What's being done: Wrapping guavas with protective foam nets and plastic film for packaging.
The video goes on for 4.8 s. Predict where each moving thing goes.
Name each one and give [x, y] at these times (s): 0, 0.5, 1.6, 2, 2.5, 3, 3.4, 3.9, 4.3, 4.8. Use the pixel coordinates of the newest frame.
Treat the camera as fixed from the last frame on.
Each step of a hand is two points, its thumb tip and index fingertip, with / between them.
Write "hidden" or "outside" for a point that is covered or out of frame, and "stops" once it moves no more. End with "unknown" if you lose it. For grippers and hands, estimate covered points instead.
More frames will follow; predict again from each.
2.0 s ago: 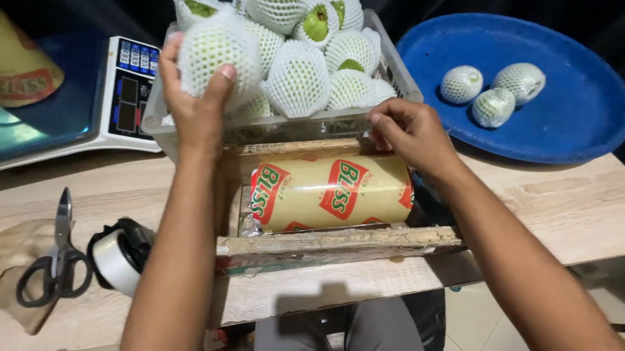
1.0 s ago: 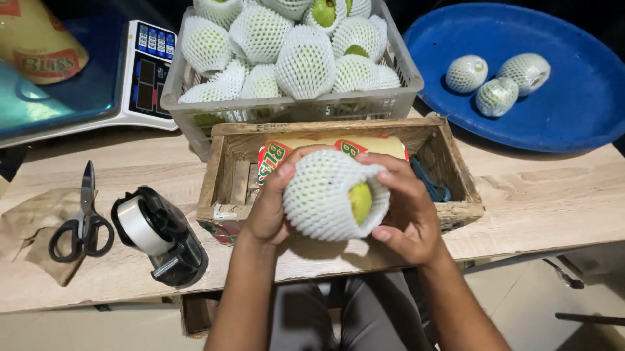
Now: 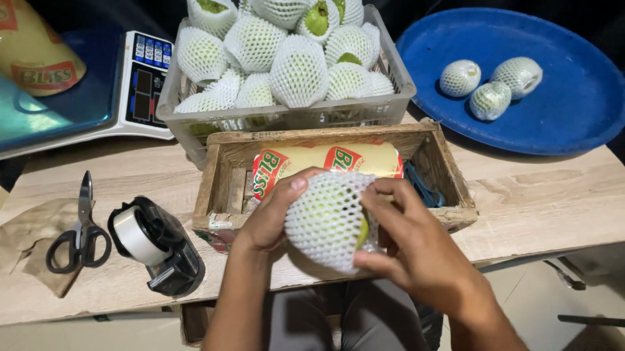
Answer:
green guava: [330, 220] [335, 218] [372, 177] [372, 164] [385, 171] [372, 190] [376, 193] [380, 161] [362, 171] [381, 167]
white foam net sleeve: [328, 219] [331, 217] [362, 165] [363, 141] [362, 140] [340, 147] [338, 147] [347, 134] [346, 125] [358, 133]
left hand: [308, 183]/[340, 182] [299, 171]/[310, 169] [367, 222]/[314, 165] [372, 195]/[333, 149] [348, 193]/[339, 164] [323, 186]/[322, 166] [322, 169]/[321, 147] [323, 138]/[337, 116] [336, 135]/[341, 122] [362, 153]/[361, 140]
right hand: [354, 259]/[358, 195] [348, 269]/[361, 179] [377, 201]/[402, 146] [388, 209]/[403, 139] [387, 199]/[426, 158] [353, 234]/[406, 161] [360, 233]/[401, 160] [352, 205]/[413, 129] [344, 213]/[382, 143] [353, 207]/[402, 120]

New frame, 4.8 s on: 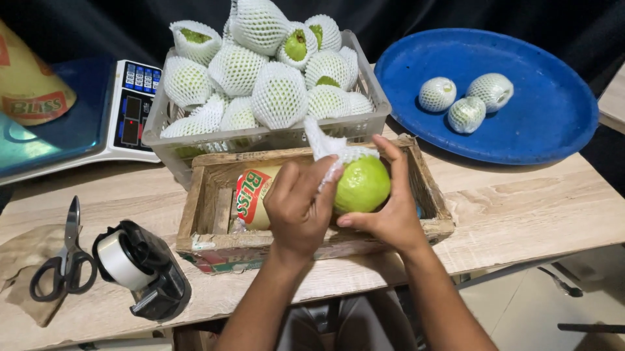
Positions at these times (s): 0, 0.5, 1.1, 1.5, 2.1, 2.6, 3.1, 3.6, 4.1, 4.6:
green guava: [359, 183] [352, 184] [357, 180] [363, 178] [365, 175] [354, 166] [379, 168] [399, 160] [387, 180] [348, 187]
white foam net sleeve: [334, 152] [339, 167] [350, 163] [357, 162] [361, 162] [351, 162] [377, 168] [399, 160] [387, 180] [348, 187]
left hand: [337, 172]/[335, 160] [354, 202]/[354, 187] [350, 180]/[335, 153] [357, 184]/[359, 172] [387, 203]/[323, 146] [360, 207]/[308, 155] [356, 217]/[357, 214] [367, 231]/[352, 208] [400, 227]/[339, 149] [336, 201]/[319, 152]
right hand: [334, 224]/[377, 138] [338, 220]/[367, 152] [340, 226]/[377, 148] [340, 207]/[378, 151] [400, 173]/[391, 134] [363, 205]/[393, 134] [371, 205]/[415, 160] [411, 169]/[371, 162] [415, 172]/[368, 165] [399, 200]/[393, 166]

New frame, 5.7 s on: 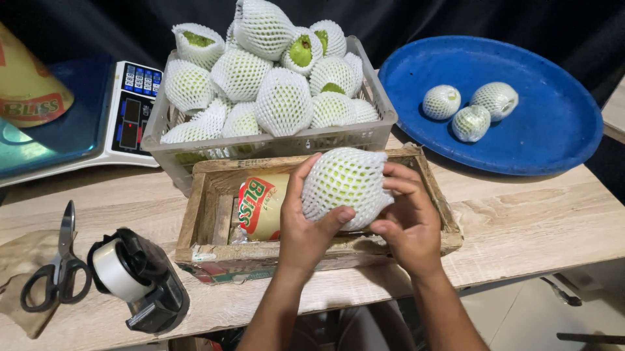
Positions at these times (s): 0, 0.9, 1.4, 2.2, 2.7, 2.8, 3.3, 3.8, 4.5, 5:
green guava: [345, 189] [361, 188] [360, 190] [359, 191] [360, 194] [361, 195] [363, 194] [363, 194] [400, 167] [429, 163]
white foam net sleeve: [347, 189] [363, 187] [360, 190] [359, 191] [360, 194] [361, 195] [363, 194] [363, 194] [398, 167] [427, 163]
yellow Bliss cling film roll: [298, 205] [298, 205] [298, 205] [298, 205] [298, 205] [298, 205] [298, 205] [298, 205] [313, 199] [317, 203]
left hand: [350, 210]/[316, 154] [382, 236]/[326, 158] [375, 234]/[336, 166] [362, 214]/[337, 166] [362, 209]/[343, 174] [363, 208]/[345, 180] [364, 204]/[348, 184] [365, 204]/[346, 183] [262, 194]/[273, 166] [264, 165]/[270, 162]
right hand: [371, 220]/[385, 188] [402, 191]/[416, 163] [401, 193]/[393, 159] [360, 240]/[397, 152] [362, 239]/[395, 159] [364, 234]/[406, 146] [355, 238]/[390, 157] [353, 236]/[389, 158] [414, 180]/[411, 144] [469, 161]/[430, 117]

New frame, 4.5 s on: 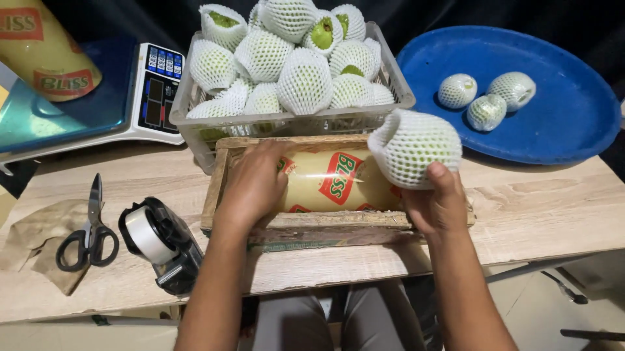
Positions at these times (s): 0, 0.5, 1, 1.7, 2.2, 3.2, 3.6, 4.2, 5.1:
green guava: [418, 149] [447, 146] [434, 196] [425, 167] [412, 134] [405, 156] [386, 179] [347, 179] [344, 171]
white foam net sleeve: [416, 149] [445, 146] [434, 198] [424, 169] [410, 136] [403, 156] [384, 179] [346, 179] [343, 171]
yellow Bliss cling film roll: [330, 181] [336, 183] [327, 187] [310, 185] [315, 190] [327, 193] [324, 199] [311, 203] [335, 208]
left hand: [282, 174]/[292, 148] [287, 144]/[293, 141] [278, 96]/[285, 92] [233, 74]/[240, 70] [348, 138]/[351, 124] [363, 127]/[360, 129] [374, 83]/[368, 89] [422, 19]/[396, 35] [383, 221]/[377, 222]
right hand: [432, 161]/[429, 128] [488, 142]/[449, 102] [488, 201]/[391, 154] [473, 161]/[375, 137] [455, 116]/[380, 102] [440, 149]/[406, 121] [415, 177]/[401, 160] [362, 158]/[347, 160] [359, 158]/[343, 157]

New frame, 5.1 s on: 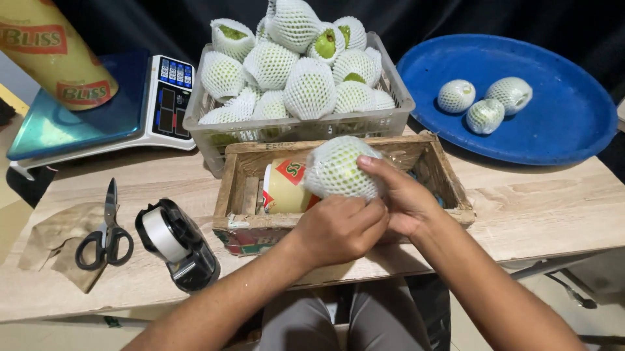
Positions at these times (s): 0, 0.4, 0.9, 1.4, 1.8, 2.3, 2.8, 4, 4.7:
green guava: [345, 171] [350, 161] [353, 162] [356, 152] [371, 168] [359, 152] [356, 150] [343, 107] [346, 102]
white foam net sleeve: [344, 171] [350, 161] [353, 162] [356, 152] [371, 168] [359, 152] [356, 150] [343, 107] [346, 102]
blue utility knife: hidden [432, 197] [432, 197] [432, 197] [432, 197] [432, 197] hidden [465, 159] [395, 168]
left hand: [381, 215]/[376, 217] [352, 247]/[339, 220] [354, 174]/[330, 157] [361, 179]/[325, 134] [382, 208]/[343, 146] [339, 195]/[333, 179] [352, 146]/[347, 155] [334, 86]/[328, 96] [339, 71]/[336, 98]
right hand: [359, 158]/[344, 158] [360, 160]/[357, 148] [358, 187]/[375, 139] [409, 216]/[387, 204] [415, 160]/[363, 164] [375, 160]/[357, 144] [355, 189]/[356, 149] [486, 189]/[496, 196] [401, 180]/[400, 179]

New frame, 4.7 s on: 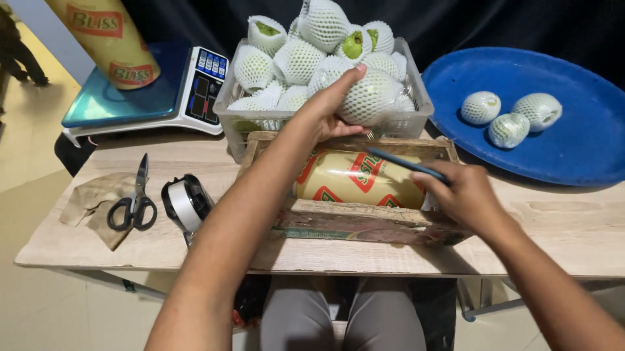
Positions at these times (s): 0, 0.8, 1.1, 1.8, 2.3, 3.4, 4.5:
green guava: [369, 98] [365, 99] [363, 100] [391, 32] [407, 103] [403, 173] [384, 172]
white foam net sleeve: [369, 98] [365, 99] [363, 100] [391, 32] [407, 103] [403, 173] [387, 174]
blue utility knife: [410, 166] [372, 142] [405, 143] [486, 147] [464, 167] [454, 199] [454, 199]
left hand: [365, 68]/[360, 96] [359, 69]/[343, 97] [355, 69]/[343, 97] [377, 8]/[377, 28] [404, 76]/[380, 101] [356, 152]/[361, 159] [381, 150]/[380, 141]
right hand: [416, 178]/[415, 178] [378, 150]/[374, 146] [424, 154]/[423, 150] [496, 159]/[509, 165] [484, 182]/[483, 170] [436, 194]/[407, 155] [369, 209]/[411, 145]

